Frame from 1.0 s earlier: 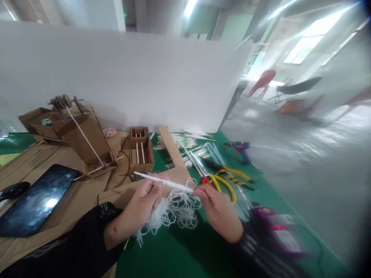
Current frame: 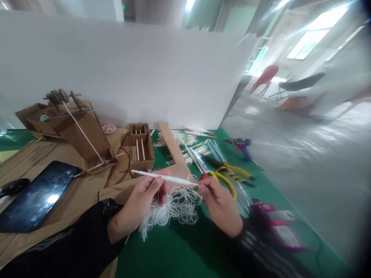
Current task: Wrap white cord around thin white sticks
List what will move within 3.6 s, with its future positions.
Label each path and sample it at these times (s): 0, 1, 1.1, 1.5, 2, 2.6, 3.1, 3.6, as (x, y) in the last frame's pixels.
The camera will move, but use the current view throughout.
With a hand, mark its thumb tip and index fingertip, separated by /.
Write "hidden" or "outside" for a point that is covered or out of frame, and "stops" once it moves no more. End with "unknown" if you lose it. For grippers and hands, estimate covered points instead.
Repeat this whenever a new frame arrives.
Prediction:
wooden stick wrapped in white cord: (168, 178) (174, 185) (175, 184) (175, 180) (155, 177) (156, 190) (156, 195) (153, 192)
left hand: (162, 176)/(168, 174) (168, 185)/(174, 182) (168, 185)/(174, 180) (169, 187)/(172, 178) (157, 198)/(162, 197) (152, 204)/(157, 203) (166, 211)/(166, 204) (160, 212)/(161, 210)
right hand: (200, 185)/(198, 191) (213, 175)/(211, 193) (212, 174)/(210, 191) (174, 211)/(172, 192) (182, 201)/(177, 198) (180, 209)/(176, 203) (175, 219)/(173, 217) (181, 207)/(178, 208)

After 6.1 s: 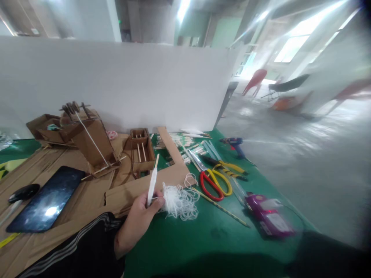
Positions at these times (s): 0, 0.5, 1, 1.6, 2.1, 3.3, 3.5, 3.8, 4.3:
wooden stick wrapped in white cord: (152, 184) (152, 185) (162, 191) (160, 189) (163, 190) (156, 187) (156, 190) (157, 189) (161, 198)
tangled bundle of white cord: (180, 202) (178, 202) (170, 215) (169, 215) (168, 216) (174, 209) (175, 211) (173, 206) (170, 207)
left hand: (163, 197)/(162, 198) (165, 200)/(162, 198) (171, 211)/(170, 204) (160, 213)/(166, 205) (161, 209)/(167, 207) (165, 202)/(166, 200) (163, 205)/(163, 202) (159, 205)/(158, 197) (168, 207)/(170, 204)

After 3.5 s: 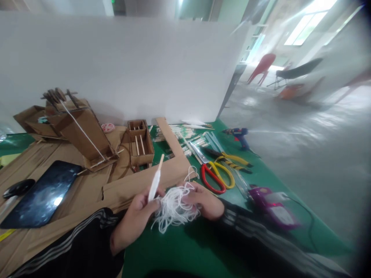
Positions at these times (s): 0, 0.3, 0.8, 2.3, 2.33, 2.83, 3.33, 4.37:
wooden stick wrapped in white cord: (155, 185) (156, 184) (160, 193) (162, 196) (162, 196) (159, 190) (156, 191) (155, 199)
tangled bundle of white cord: (175, 207) (173, 201) (169, 202) (173, 210) (173, 212) (175, 208) (173, 208) (177, 212)
left hand: (162, 200)/(163, 197) (158, 200)/(156, 192) (167, 203)/(169, 199) (161, 206)/(165, 206) (161, 206)/(165, 204) (159, 204)/(158, 203) (168, 204)/(161, 202) (168, 205)/(175, 200)
right hand: (180, 195)/(180, 198) (179, 194)/(184, 214) (179, 206)/(176, 209) (177, 199)/(163, 200) (177, 199)/(163, 201) (170, 202)/(163, 199) (170, 206)/(162, 192) (173, 195)/(164, 193)

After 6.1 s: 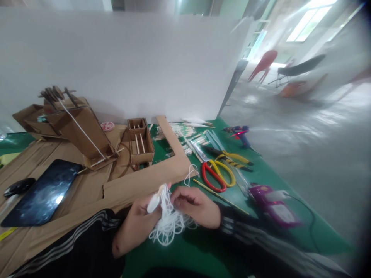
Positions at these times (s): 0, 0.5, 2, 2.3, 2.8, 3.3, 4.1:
wooden stick wrapped in white cord: (153, 203) (153, 208) (157, 190) (155, 186) (164, 178) (163, 178) (143, 188)
tangled bundle of white cord: (168, 219) (168, 219) (165, 209) (167, 216) (170, 221) (172, 214) (172, 219)
left hand: (168, 206)/(171, 190) (168, 209)/(169, 188) (163, 196)/(171, 196) (165, 199)/(169, 195) (158, 193)/(162, 201) (159, 192)/(161, 196) (163, 197)/(167, 204)
right hand: (173, 201)/(171, 207) (171, 212)/(169, 212) (171, 207)/(167, 208) (167, 209)/(168, 208) (161, 205)/(159, 209) (166, 203)/(159, 196) (166, 214)/(161, 207)

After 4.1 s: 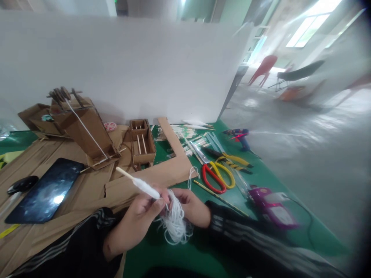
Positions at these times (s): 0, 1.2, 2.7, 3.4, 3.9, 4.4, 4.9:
wooden stick wrapped in white cord: (146, 188) (157, 183) (168, 166) (169, 163) (178, 158) (175, 159) (185, 151)
tangled bundle of white cord: (174, 219) (165, 198) (169, 217) (177, 221) (178, 212) (175, 208) (172, 218)
left hand: (165, 197)/(169, 204) (146, 179)/(148, 178) (168, 195)/(166, 199) (169, 204)/(170, 195) (161, 198)/(167, 201) (162, 204)/(154, 217) (161, 209)/(167, 219)
right hand: (168, 213)/(163, 207) (178, 188)/(177, 189) (180, 180)/(178, 191) (178, 179)/(178, 189) (186, 173)/(187, 183) (185, 176)/(184, 184) (195, 168)/(192, 177)

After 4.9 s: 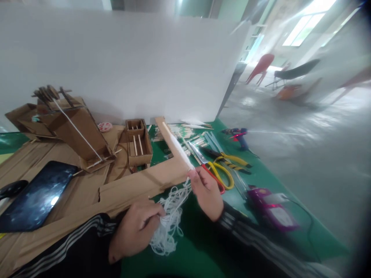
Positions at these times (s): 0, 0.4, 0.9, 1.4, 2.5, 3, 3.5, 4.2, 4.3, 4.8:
wooden stick wrapped in white cord: (181, 152) (208, 139) (225, 135) (168, 169) (198, 164) (194, 161) (182, 170) (167, 171) (164, 173) (166, 169)
tangled bundle of white cord: (168, 223) (167, 222) (165, 222) (155, 225) stops
left hand: (157, 213)/(163, 224) (162, 212)/(148, 224) (153, 211)/(159, 222) (174, 178)/(178, 169) (168, 177)/(174, 185) (158, 170)/(160, 181) unknown
right hand: (192, 170)/(189, 179) (213, 157)/(206, 165) (225, 153)/(215, 158) (184, 179)/(183, 187) (217, 154)/(209, 153) (220, 152)/(215, 152) (209, 158)/(204, 159) (191, 176)/(184, 174) (190, 178)/(182, 176) (189, 170)/(187, 171)

